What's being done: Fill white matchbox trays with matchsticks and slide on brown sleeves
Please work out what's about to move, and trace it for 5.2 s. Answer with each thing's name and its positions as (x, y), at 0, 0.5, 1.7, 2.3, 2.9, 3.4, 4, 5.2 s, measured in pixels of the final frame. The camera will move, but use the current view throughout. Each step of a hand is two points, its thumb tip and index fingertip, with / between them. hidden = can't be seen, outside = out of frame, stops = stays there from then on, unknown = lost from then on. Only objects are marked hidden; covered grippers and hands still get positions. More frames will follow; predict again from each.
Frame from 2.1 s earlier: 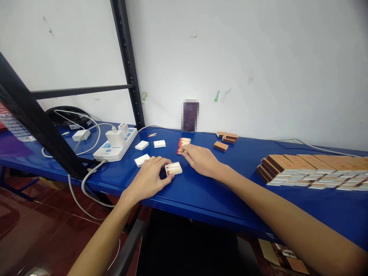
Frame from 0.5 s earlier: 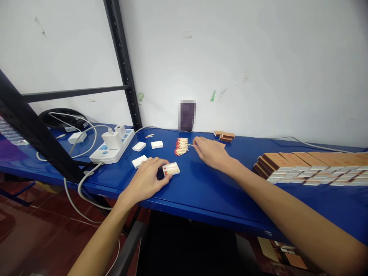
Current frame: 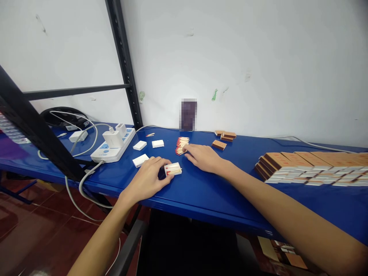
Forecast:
red-tipped matchstick: hidden hidden (182, 156) (181, 155) (177, 157) (180, 156) (174, 166) hidden
right hand: (186, 154)/(186, 155) (183, 153)/(183, 156) (185, 151)/(184, 155) (184, 157)/(182, 158) (182, 158)/(181, 160) (187, 155)/(188, 157) (178, 166)/(179, 168) (177, 170)/(174, 170)

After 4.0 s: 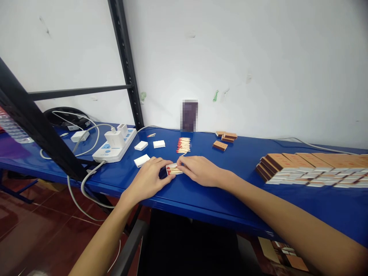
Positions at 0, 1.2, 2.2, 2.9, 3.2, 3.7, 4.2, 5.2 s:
right hand: (180, 166)/(180, 169) (179, 171)/(176, 171) (184, 160)/(184, 163) (179, 169)/(178, 170) (181, 164)/(181, 164) (186, 155)/(186, 159) (181, 157)/(180, 159) (185, 149)/(185, 153)

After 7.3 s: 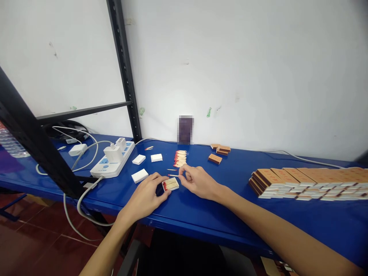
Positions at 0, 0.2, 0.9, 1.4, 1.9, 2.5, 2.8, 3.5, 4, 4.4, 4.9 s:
red-tipped matchstick: (171, 169) (171, 169) (176, 170) (180, 180) (173, 174) hidden hidden hidden hidden hidden hidden
right hand: (180, 177)/(180, 178) (179, 181)/(178, 183) (182, 172)/(181, 174) (183, 180)/(184, 180) (177, 173)/(177, 177) (186, 167)/(184, 166) (186, 168)/(186, 170) (182, 169)/(180, 169) (186, 167)/(186, 168) (179, 176)/(179, 179) (178, 177)/(176, 180)

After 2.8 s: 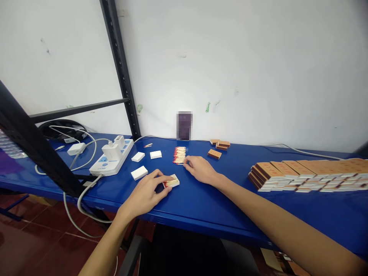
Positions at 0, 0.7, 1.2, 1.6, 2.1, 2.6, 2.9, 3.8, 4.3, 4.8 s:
red-tipped matchstick: hidden hidden hidden hidden hidden hidden hidden hidden (179, 167) (170, 179)
left hand: (170, 186)/(176, 179) (170, 186)/(173, 174) (171, 186)/(173, 175) (170, 186)/(171, 171) (170, 186)/(171, 174) (170, 186)/(172, 172) (170, 186)/(173, 173) (170, 187)/(171, 169) (170, 187)/(173, 174) (169, 186)/(169, 166)
right hand: (185, 164)/(185, 166) (181, 165)/(179, 165) (185, 163)/(185, 164) (178, 172)/(178, 175) (177, 173)/(176, 176) (179, 171)/(174, 171) (185, 163)/(184, 162) (176, 176)/(177, 178) (185, 165)/(185, 167) (177, 173)/(177, 177)

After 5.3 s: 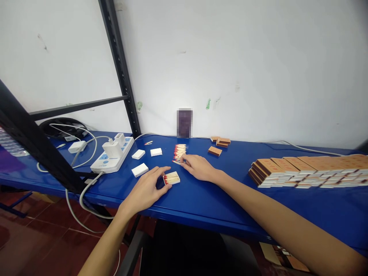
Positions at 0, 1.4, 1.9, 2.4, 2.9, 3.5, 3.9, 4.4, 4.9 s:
left hand: (170, 183)/(173, 168) (169, 183)/(170, 164) (171, 183)/(178, 174) (171, 184)/(175, 169) (171, 184)/(173, 167) (170, 182)/(172, 166) (171, 184)/(173, 168) (171, 185)/(174, 169) (171, 184)/(172, 165)
right hand: (182, 163)/(182, 164) (176, 173)/(178, 176) (183, 161)/(183, 163) (184, 163)/(184, 166) (178, 169)/(176, 171) (181, 166)/(183, 169) (183, 161)/(181, 161) (184, 160)/(185, 163) (180, 165)/(179, 168)

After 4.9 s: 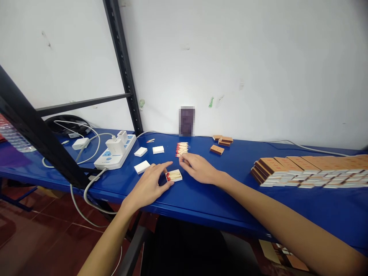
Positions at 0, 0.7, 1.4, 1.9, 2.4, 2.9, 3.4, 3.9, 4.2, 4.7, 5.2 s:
red-tipped matchstick: hidden (180, 161) (171, 168) (176, 170) (176, 170) (174, 169) hidden hidden hidden hidden hidden
red-tipped matchstick: hidden hidden hidden hidden hidden hidden hidden hidden (183, 158) (173, 172) hidden
left hand: (173, 181)/(174, 163) (173, 181)/(175, 164) (172, 180)/(173, 163) (173, 185)/(176, 165) (173, 185)/(176, 163) (171, 183)/(173, 161) (170, 181)/(171, 159) (175, 184)/(177, 167) (173, 182)/(176, 165) (172, 180)/(174, 164) (172, 178)/(179, 169)
right hand: (182, 163)/(181, 165) (186, 159)/(187, 163) (179, 168)/(179, 171) (182, 169)/(183, 171) (178, 166)/(173, 167) (180, 165)/(179, 168) (178, 168)/(178, 171) (190, 158)/(190, 158) (188, 158)/(189, 161) (179, 170)/(181, 174) (210, 147)/(210, 146)

